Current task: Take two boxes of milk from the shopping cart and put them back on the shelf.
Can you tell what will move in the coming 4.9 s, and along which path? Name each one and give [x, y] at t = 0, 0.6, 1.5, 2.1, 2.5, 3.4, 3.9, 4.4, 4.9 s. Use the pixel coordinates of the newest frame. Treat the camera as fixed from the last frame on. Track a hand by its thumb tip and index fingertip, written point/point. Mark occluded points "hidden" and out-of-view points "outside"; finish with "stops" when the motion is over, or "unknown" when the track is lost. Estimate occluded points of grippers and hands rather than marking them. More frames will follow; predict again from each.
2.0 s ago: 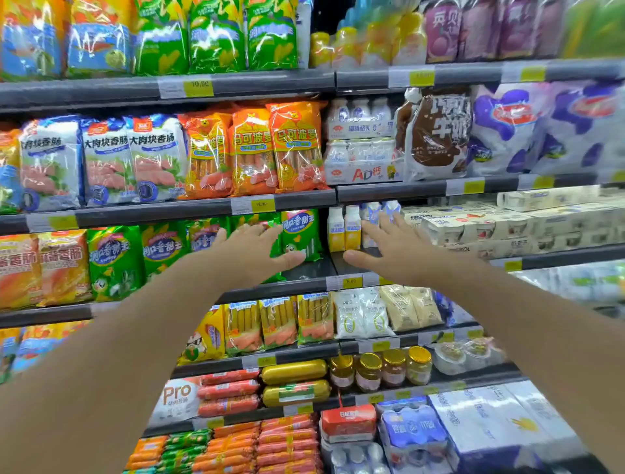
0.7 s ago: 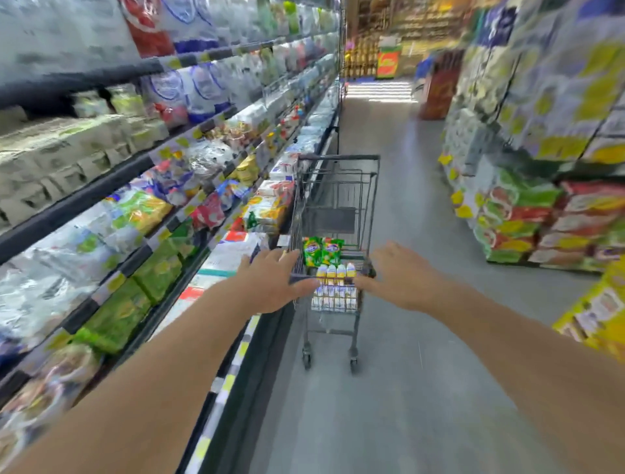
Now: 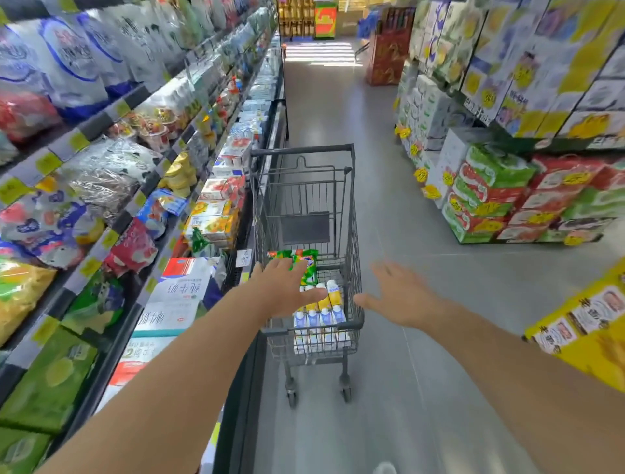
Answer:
blue and white milk carton: [301, 332] [301, 332] [301, 334] [294, 303] [260, 215] hidden hidden hidden hidden
blue and white milk carton: [342, 327] [342, 327] [341, 328] [331, 302] [300, 208] hidden hidden hidden hidden
left hand: [325, 291]/[305, 257] [329, 274]/[314, 267] [308, 330]/[293, 330] [301, 303]/[294, 303] [267, 224]/[261, 215] unknown
right hand: [355, 295]/[374, 261] [334, 269]/[342, 271] [332, 320]/[340, 326] [323, 297]/[334, 295] [292, 211]/[299, 202] unknown

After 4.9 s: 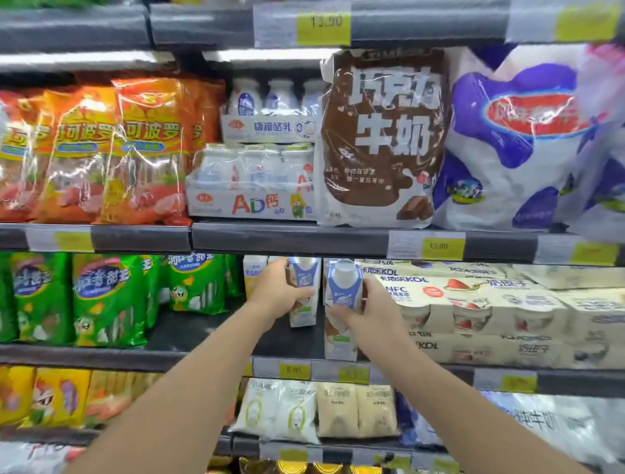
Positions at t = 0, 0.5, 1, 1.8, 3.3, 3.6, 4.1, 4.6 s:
blue and white milk carton: [342, 309] [334, 292] [338, 291] [336, 289] hidden hidden hidden hidden
left hand: [315, 291]/[303, 277] [305, 296]/[289, 282] [309, 295]/[304, 281] [296, 312]/[286, 313] unknown
right hand: [329, 307]/[341, 296] [328, 285]/[340, 273] [326, 284]/[340, 292] [309, 297]/[344, 283] unknown

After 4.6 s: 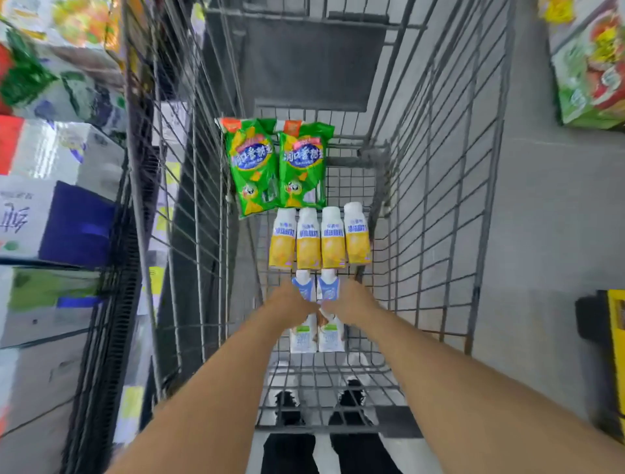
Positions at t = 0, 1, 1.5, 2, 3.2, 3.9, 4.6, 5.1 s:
blue and white milk carton: [304, 313] [307, 321] [301, 321] [273, 280] hidden hidden hidden hidden
blue and white milk carton: [330, 312] [336, 318] [343, 318] [351, 269] hidden hidden hidden hidden
left hand: [319, 308]/[307, 305] [326, 300]/[295, 290] [317, 313]/[304, 305] [285, 280]/[270, 256] unknown
right hand: [321, 304]/[327, 299] [318, 315]/[330, 313] [328, 307]/[350, 298] [334, 273]/[345, 245] unknown

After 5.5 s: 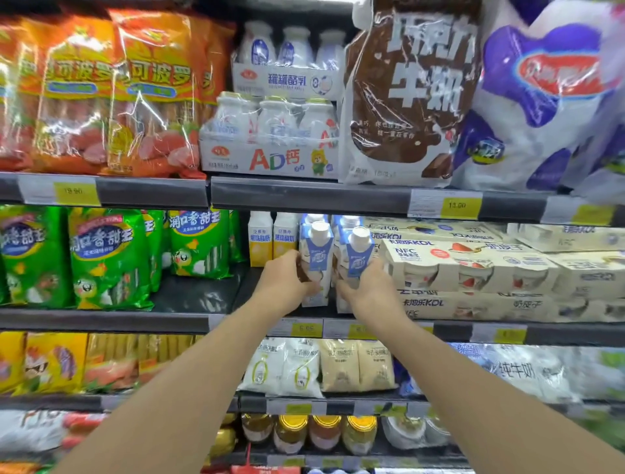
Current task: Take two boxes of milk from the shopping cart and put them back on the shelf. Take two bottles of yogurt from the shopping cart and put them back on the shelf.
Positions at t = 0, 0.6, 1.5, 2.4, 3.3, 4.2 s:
left hand: [321, 286]/[311, 267] [394, 318]/[382, 315] outside outside outside outside
right hand: [340, 279]/[361, 271] [401, 311]/[416, 306] unknown

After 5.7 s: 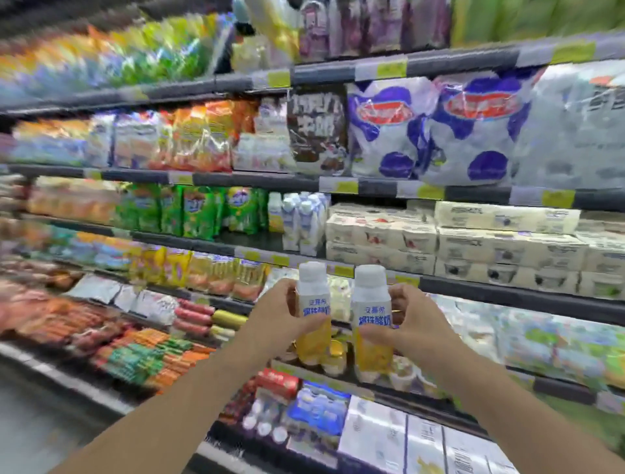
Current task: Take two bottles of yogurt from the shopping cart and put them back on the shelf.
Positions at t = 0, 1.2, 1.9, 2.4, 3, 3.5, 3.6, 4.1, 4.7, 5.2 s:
yellow and white yogurt bottle: [313, 314] [232, 225] [248, 218] [255, 216] [263, 215] [261, 215] [260, 215] [260, 215] [246, 212] hidden
yellow and white yogurt bottle: [372, 319] [257, 228] [271, 223] [274, 221] [280, 219] [280, 219] [280, 219] [280, 219] [280, 219] hidden
left hand: [329, 317]/[312, 294] [239, 227]/[231, 219] [253, 225]/[250, 215] [264, 227]/[259, 214] [272, 225]/[267, 213] [272, 225]/[265, 214] [272, 225]/[264, 215] [264, 229]/[261, 221] [252, 239]/[250, 243] [442, 374]/[438, 346]
right hand: [358, 336]/[377, 303] [249, 229]/[260, 219] [258, 230]/[269, 225] [253, 235]/[275, 224] [256, 235]/[279, 223] [255, 235]/[279, 224] [255, 235]/[280, 225] [254, 235]/[273, 230] [251, 239]/[268, 238] [451, 399]/[524, 402]

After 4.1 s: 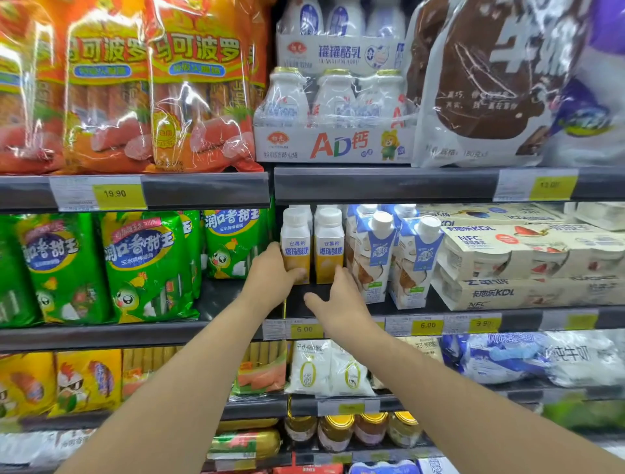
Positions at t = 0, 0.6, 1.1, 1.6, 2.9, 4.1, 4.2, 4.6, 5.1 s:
yellow and white yogurt bottle: [296, 246] [305, 256] hidden hidden hidden hidden hidden hidden hidden
left hand: [304, 269]/[286, 253] [345, 318]/[323, 319] outside outside outside outside outside outside outside
right hand: [306, 292]/[327, 271] [368, 329]/[369, 304] outside unknown

